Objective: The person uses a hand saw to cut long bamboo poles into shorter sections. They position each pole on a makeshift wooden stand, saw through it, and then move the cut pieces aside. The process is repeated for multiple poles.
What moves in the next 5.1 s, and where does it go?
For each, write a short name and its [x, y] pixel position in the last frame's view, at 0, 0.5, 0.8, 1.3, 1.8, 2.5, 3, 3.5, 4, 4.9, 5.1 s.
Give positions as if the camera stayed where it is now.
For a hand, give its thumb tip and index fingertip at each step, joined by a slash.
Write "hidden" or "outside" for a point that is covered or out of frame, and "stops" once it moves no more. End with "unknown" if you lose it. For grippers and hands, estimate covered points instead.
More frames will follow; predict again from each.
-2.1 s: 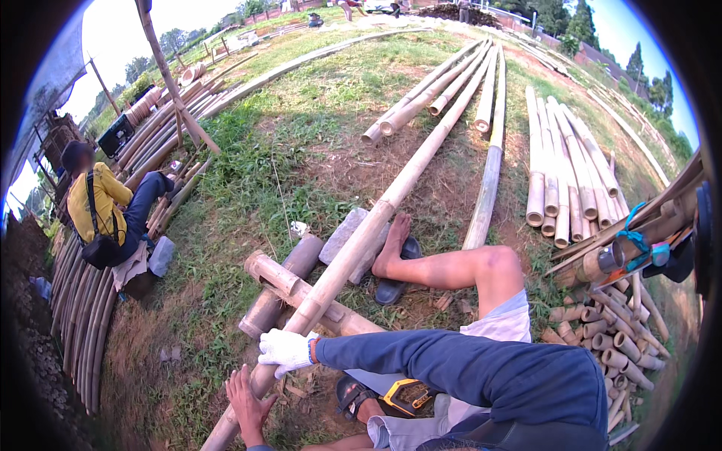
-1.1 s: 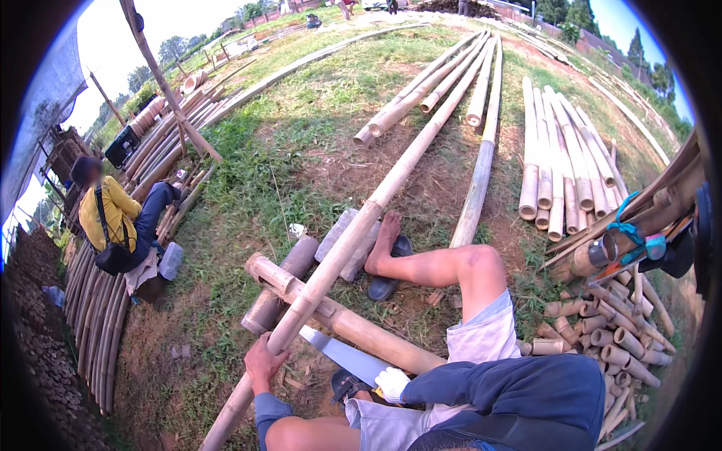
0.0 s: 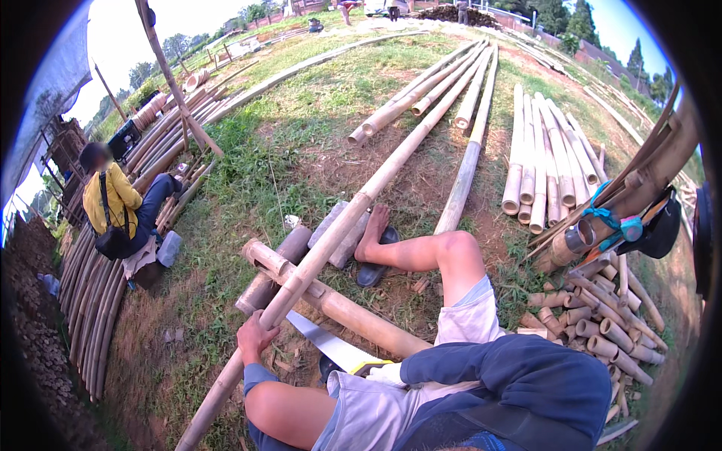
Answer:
hand saw with yellow and black handle: [342, 352] [377, 343] [415, 328] [298, 293] [304, 300] [324, 324] [299, 304] [286, 291] [282, 294] [321, 324] [298, 285]
long bamboo pole: [360, 204] [353, 210] [347, 225] [337, 232] [334, 232] [328, 236] [330, 235] [330, 234] [327, 237] [335, 218] [362, 210]
thin split bamboo strip: [232, 372] [220, 396] [219, 395] [227, 366] [226, 343] [228, 333] [232, 340] [221, 351] [195, 353] [188, 298] [188, 298]
left hand: [282, 330]/[262, 310] [277, 334]/[257, 315] [274, 349]/[255, 330] [273, 350]/[254, 332] [272, 349]/[255, 331] [273, 353]/[255, 334] [270, 353]/[252, 334] [260, 352]/[242, 336] [226, 341]/[207, 332] [285, 332]/[265, 320] [298, 321]/[281, 309]
right hand: [369, 380]/[371, 381] [407, 371]/[408, 354] [492, 359]/[483, 334] [332, 335]/[335, 317] [334, 337]/[328, 310] [366, 362]/[356, 335] [337, 348]/[328, 324] [313, 327]/[309, 303] [314, 328]/[309, 304] [370, 370]/[362, 342] [314, 315]/[310, 298]

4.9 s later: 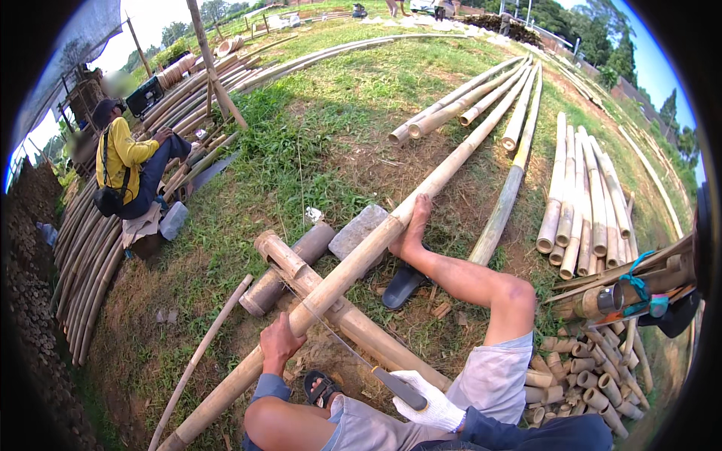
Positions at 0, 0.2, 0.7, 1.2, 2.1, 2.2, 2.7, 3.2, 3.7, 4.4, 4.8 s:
hand saw with yellow and black handle: [355, 353] [335, 303] [330, 311] [358, 353] [338, 336] [371, 361] [332, 321] [331, 308] [331, 307] [333, 317] [355, 343]
long bamboo pole: [389, 230] [419, 227] [415, 227] [401, 228] [398, 229] [402, 229] [380, 251] [383, 246] [385, 247] [381, 255] [375, 254]
left hand: [305, 336]/[286, 320] [322, 328]/[305, 312] [321, 331]/[304, 313] [312, 336]/[295, 318] [310, 335]/[295, 316] [312, 334]/[296, 315] [311, 332]/[296, 315] [313, 327]/[300, 309] [319, 327]/[303, 310] [316, 327]/[301, 311] [317, 333]/[299, 317]
right hand: [394, 403]/[392, 375] [344, 333]/[343, 313] [348, 344]/[348, 323] [393, 400]/[392, 374] [370, 381]/[368, 355] [404, 411]/[402, 384] [360, 361]/[359, 336] [351, 343]/[350, 318] [353, 340]/[352, 317] [364, 352]/[362, 330] [389, 381]/[385, 357]

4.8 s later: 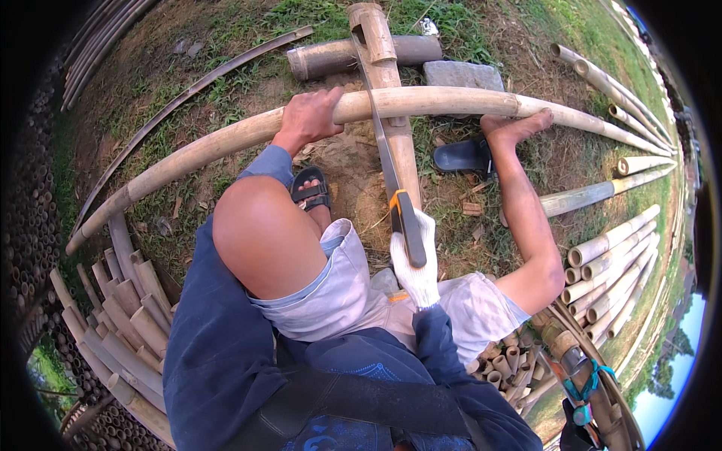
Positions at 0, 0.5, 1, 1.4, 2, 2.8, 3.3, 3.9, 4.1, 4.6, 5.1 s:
hand saw with yellow and black handle: [388, 169] [406, 233] [410, 220] [436, 118] [417, 131] [414, 222] [396, 129] [290, 153] [280, 177] stops
long bamboo pole: [474, 101] [479, 99] [489, 101] [504, 108] [492, 105] [492, 102] [501, 107] [517, 129] stops
short bamboo section: hidden hidden hidden hidden hidden hidden hidden [181, 200] [196, 203] [213, 152] [107, 319]
left hand: [344, 127]/[337, 99] [340, 128]/[334, 99] [342, 128]/[337, 100] [353, 122]/[350, 94] [346, 122]/[341, 94] [338, 121]/[337, 93] [343, 126]/[339, 90] [308, 134]/[276, 97] [171, 190]/[171, 203] [186, 145]/[204, 132] [102, 371]/[94, 338]
right hand: [392, 235]/[408, 208] [401, 301]/[417, 275] [392, 279]/[409, 254] [384, 160]/[400, 138] [377, 171]/[394, 148] [396, 283]/[413, 256] [362, 184]/[379, 160] [378, 141]/[387, 122] [416, 154]/[417, 137] [520, 147]/[508, 140] outside

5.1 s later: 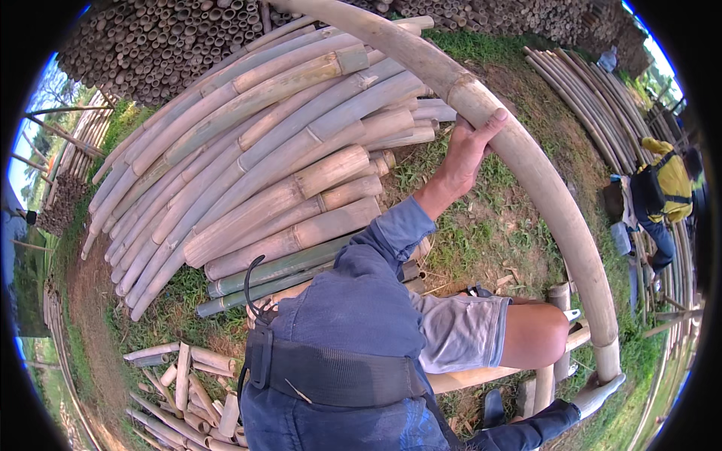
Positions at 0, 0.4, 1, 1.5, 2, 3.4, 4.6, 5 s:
hand saw with yellow and black handle: [572, 315] [572, 315] [572, 315] [530, 326] [583, 362] outside outside outside
long bamboo pole: [545, 389] [545, 389] [545, 389] [545, 389] [545, 389] [531, 418] [524, 332] [524, 332]
short bamboo section: [513, 141] [322, 53] [317, 50] hidden hidden hidden hidden hidden
left hand: [502, 112]/[495, 106] [230, 56]/[239, 61] [462, 118]/[462, 108] [525, 305]/[528, 288] [560, 321]/[557, 319] [526, 238]/[550, 234] [540, 213]/[552, 212] [548, 252]/[563, 252]
right hand: [625, 377]/[619, 371] [592, 146]/[590, 130] [560, 397]/[569, 383] [491, 401]/[494, 394] [511, 352]/[524, 349] outside outside outside

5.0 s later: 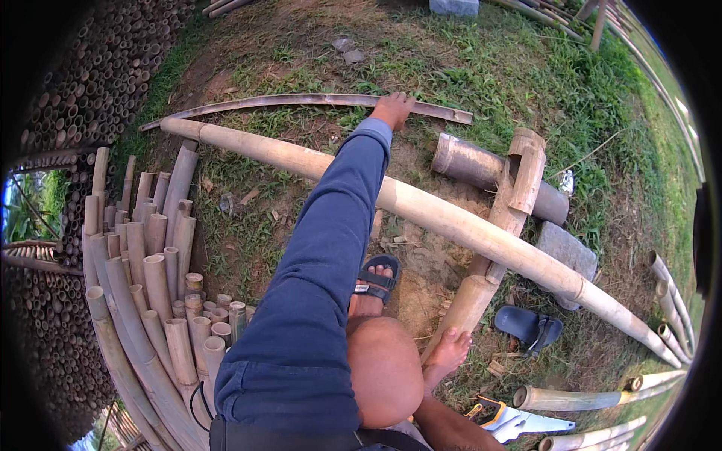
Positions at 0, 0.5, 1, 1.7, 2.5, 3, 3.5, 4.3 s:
long bamboo pole: [468, 229] [468, 229] [468, 229] [468, 229] [530, 260] [528, 257] [528, 256] [486, 234]
thin split bamboo strip: [310, 99] [319, 93] [332, 174] [384, 201] [417, 204] [423, 203] [313, 160] [344, 176]
left hand: [396, 126]/[411, 103] [409, 105]/[415, 97] [483, 262]/[493, 236] [371, 205]/[372, 191] [432, 234]/[450, 201] [414, 234]/[438, 200] [281, 176]/[294, 145] [357, 212]/[376, 170]
right hand: [519, 414]/[528, 417] [625, 342]/[643, 323] [508, 278]/[515, 224] [543, 331]/[548, 300] [550, 289]/[566, 259] [540, 291]/[563, 260] [485, 249]/[494, 226] [496, 270]/[513, 234]

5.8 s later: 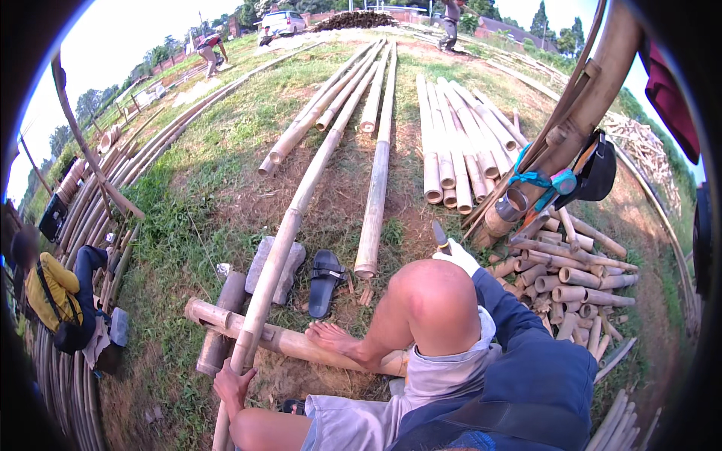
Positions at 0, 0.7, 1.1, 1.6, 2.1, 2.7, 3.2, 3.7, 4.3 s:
hand saw with yellow and black handle: [440, 236] [281, 302] [246, 334] [250, 347] [254, 339] [258, 346] [257, 342] [246, 339] [247, 350]
long bamboo pole: [288, 231] [232, 351] [243, 323] [250, 307] [250, 303] [250, 306] [251, 305] [253, 300] [250, 307]
thin split bamboo strip: [231, 378] [208, 424] [212, 424] [216, 442] [216, 439] [215, 441] [214, 435] [214, 439] outside
right hand: [419, 257]/[422, 251] [269, 330]/[258, 304] [277, 372]/[270, 350] [294, 372]/[283, 350] [298, 368]/[289, 346] [301, 377]/[287, 349] [305, 375]/[288, 350] [290, 368]/[272, 345] [289, 370]/[271, 347]

